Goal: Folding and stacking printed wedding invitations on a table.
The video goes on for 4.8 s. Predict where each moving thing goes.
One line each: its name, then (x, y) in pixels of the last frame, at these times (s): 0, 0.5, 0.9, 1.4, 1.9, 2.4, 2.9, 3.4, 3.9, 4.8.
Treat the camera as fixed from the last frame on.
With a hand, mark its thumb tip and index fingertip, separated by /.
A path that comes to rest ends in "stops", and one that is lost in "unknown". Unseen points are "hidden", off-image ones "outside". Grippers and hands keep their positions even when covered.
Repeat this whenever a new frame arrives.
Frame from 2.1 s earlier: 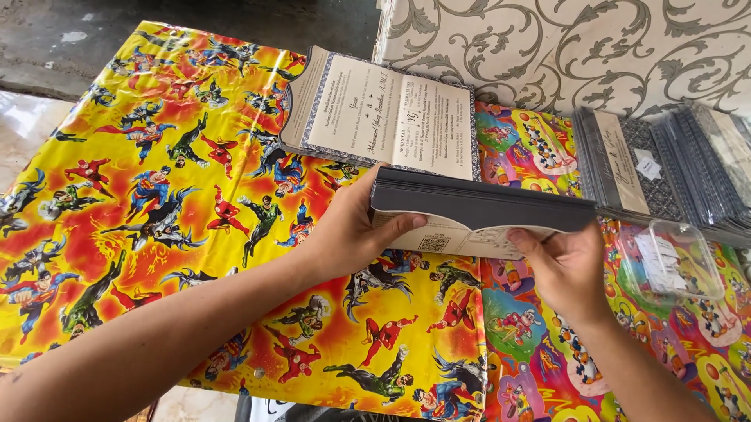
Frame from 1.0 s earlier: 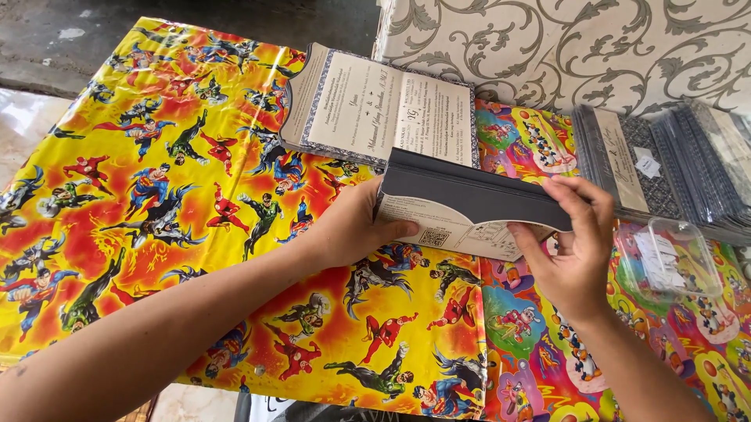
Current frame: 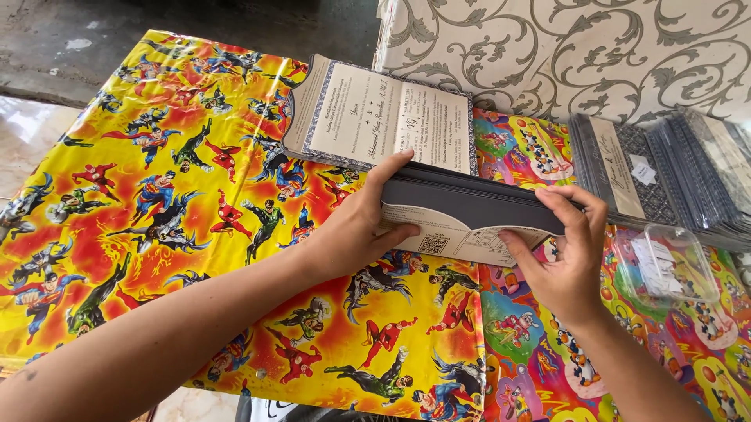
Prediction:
stack of folded navy and cream invitations: (472, 213) (473, 218) (473, 216) (476, 217) (489, 258) (493, 284) (508, 316) (484, 301) (483, 305) (482, 198)
left hand: (412, 227)/(406, 148) (422, 234)/(402, 158) (413, 212)/(403, 160) (420, 235)/(405, 192) (400, 246)/(418, 246) (438, 301)/(437, 268) (431, 278)/(437, 252) (421, 257)/(434, 237) (428, 270)/(430, 237) (430, 243)/(422, 207)
right hand: (509, 230)/(545, 190) (547, 221)/(541, 199) (531, 225)/(585, 176) (531, 226)/(562, 201) (524, 254)/(547, 240) (525, 293)/(540, 282) (548, 321)/(536, 296) (510, 321)/(504, 285) (537, 267)/(475, 254) (478, 268)/(484, 244)

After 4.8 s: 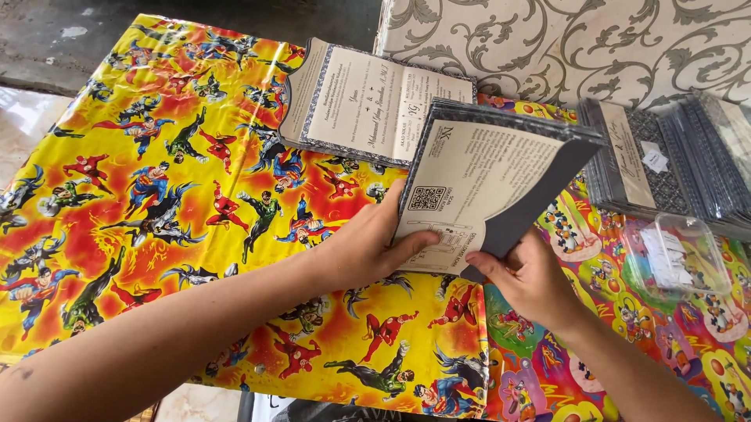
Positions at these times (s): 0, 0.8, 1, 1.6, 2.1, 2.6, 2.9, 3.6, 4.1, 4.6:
stack of folded navy and cream invitations: (487, 188) (497, 182) (490, 177) (459, 227) (478, 205) (479, 193) (480, 188) (474, 192) (480, 193) (475, 184)
left hand: (433, 235)/(424, 198) (431, 237)/(419, 197) (433, 236)/(422, 194) (404, 222)/(415, 202) (410, 221)/(423, 190) (397, 208)/(412, 170) (396, 204)/(407, 168) (406, 198)/(393, 175) (401, 200)/(391, 179) (397, 210)/(385, 173)
right hand: (483, 260)/(489, 235) (472, 254)/(482, 235) (470, 259)/(474, 223) (524, 228)/(516, 188) (529, 216)/(532, 217) (511, 225)/(511, 203) (505, 240)/(503, 220) (522, 227)/(583, 151) (511, 227)/(594, 158) (494, 232)/(492, 203)

